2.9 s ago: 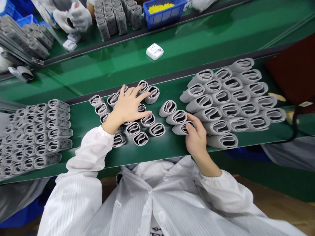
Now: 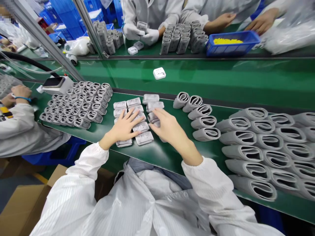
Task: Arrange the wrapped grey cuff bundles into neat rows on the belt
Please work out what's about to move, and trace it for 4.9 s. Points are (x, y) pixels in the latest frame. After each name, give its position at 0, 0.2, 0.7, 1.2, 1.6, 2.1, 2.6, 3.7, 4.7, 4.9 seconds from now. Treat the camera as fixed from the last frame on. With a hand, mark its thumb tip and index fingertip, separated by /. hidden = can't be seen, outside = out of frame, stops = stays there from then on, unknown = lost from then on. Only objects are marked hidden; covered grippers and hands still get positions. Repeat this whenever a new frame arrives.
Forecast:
row of five grey cuffs: (121, 123) (119, 123) (122, 121) (125, 118) (169, 112) (177, 102) (175, 102) stops
row of five grey cuffs: (139, 121) (136, 121) (138, 120) (140, 125) (166, 127) (173, 117) (171, 116) (170, 114) stops
row of five grey cuffs: (156, 116) (154, 117) (154, 117) (154, 131) (163, 142) (170, 132) stops
row of five grey cuffs: (200, 112) (199, 111) (176, 116) (169, 141) (158, 158) (163, 149) stops
left hand: (140, 132)/(144, 117) (137, 133)/(141, 119) (140, 132)/(145, 118) (144, 116)/(140, 110) (186, 126)/(192, 115) (149, 88)/(151, 86) (153, 97)/(153, 92) (150, 100)/(153, 91) (152, 98)/(151, 90) (152, 97)/(151, 90)
right hand: (155, 121)/(151, 109) (185, 112)/(194, 98) (175, 120)/(180, 108) (162, 158)/(164, 140) (148, 179)/(144, 158) (199, 138)/(191, 135) (201, 101)/(198, 98) (197, 104)/(199, 97) stops

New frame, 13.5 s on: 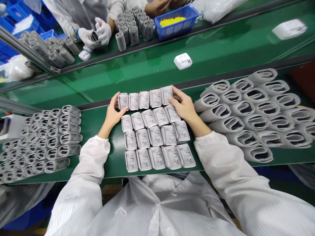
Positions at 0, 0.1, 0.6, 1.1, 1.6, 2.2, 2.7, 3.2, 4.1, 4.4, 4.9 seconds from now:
left hand: (128, 108)/(119, 92) (128, 108)/(119, 92) (128, 108)/(119, 92) (128, 108)/(119, 92) (128, 108)/(119, 92) (127, 107)/(117, 91) (121, 106)/(118, 92) stops

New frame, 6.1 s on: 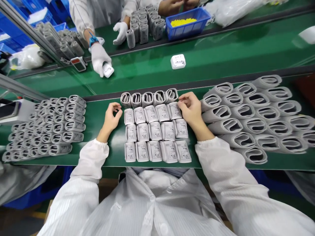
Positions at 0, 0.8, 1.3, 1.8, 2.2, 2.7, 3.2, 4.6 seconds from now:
left hand: (122, 109)/(119, 105) (128, 119)/(128, 108) (128, 119)/(127, 106) (128, 119)/(126, 107) (129, 120)/(127, 106) (132, 126)/(127, 104) (131, 124)/(126, 103) (131, 120)/(125, 103)
right hand: (175, 103)/(178, 99) (174, 103)/(176, 106) stops

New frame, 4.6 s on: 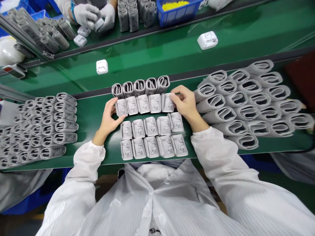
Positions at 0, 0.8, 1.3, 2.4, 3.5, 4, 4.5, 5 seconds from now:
row of five grey cuffs: (143, 104) (143, 105) (143, 106) (142, 105) (140, 99) stops
row of five grey cuffs: (151, 127) (151, 127) (151, 127) (151, 127) (143, 118) stops
left hand: (125, 116)/(117, 99) (126, 117)/(117, 99) (126, 117)/(118, 100) (125, 117)/(117, 99) (118, 112)/(118, 116) (110, 114)/(114, 116) stops
right hand: (167, 94)/(171, 98) (167, 95)/(171, 98) (167, 95)/(171, 98) (169, 95)/(169, 97) (168, 102)/(175, 108) (165, 106)/(166, 105) (162, 106)/(167, 108) (165, 103)/(170, 107)

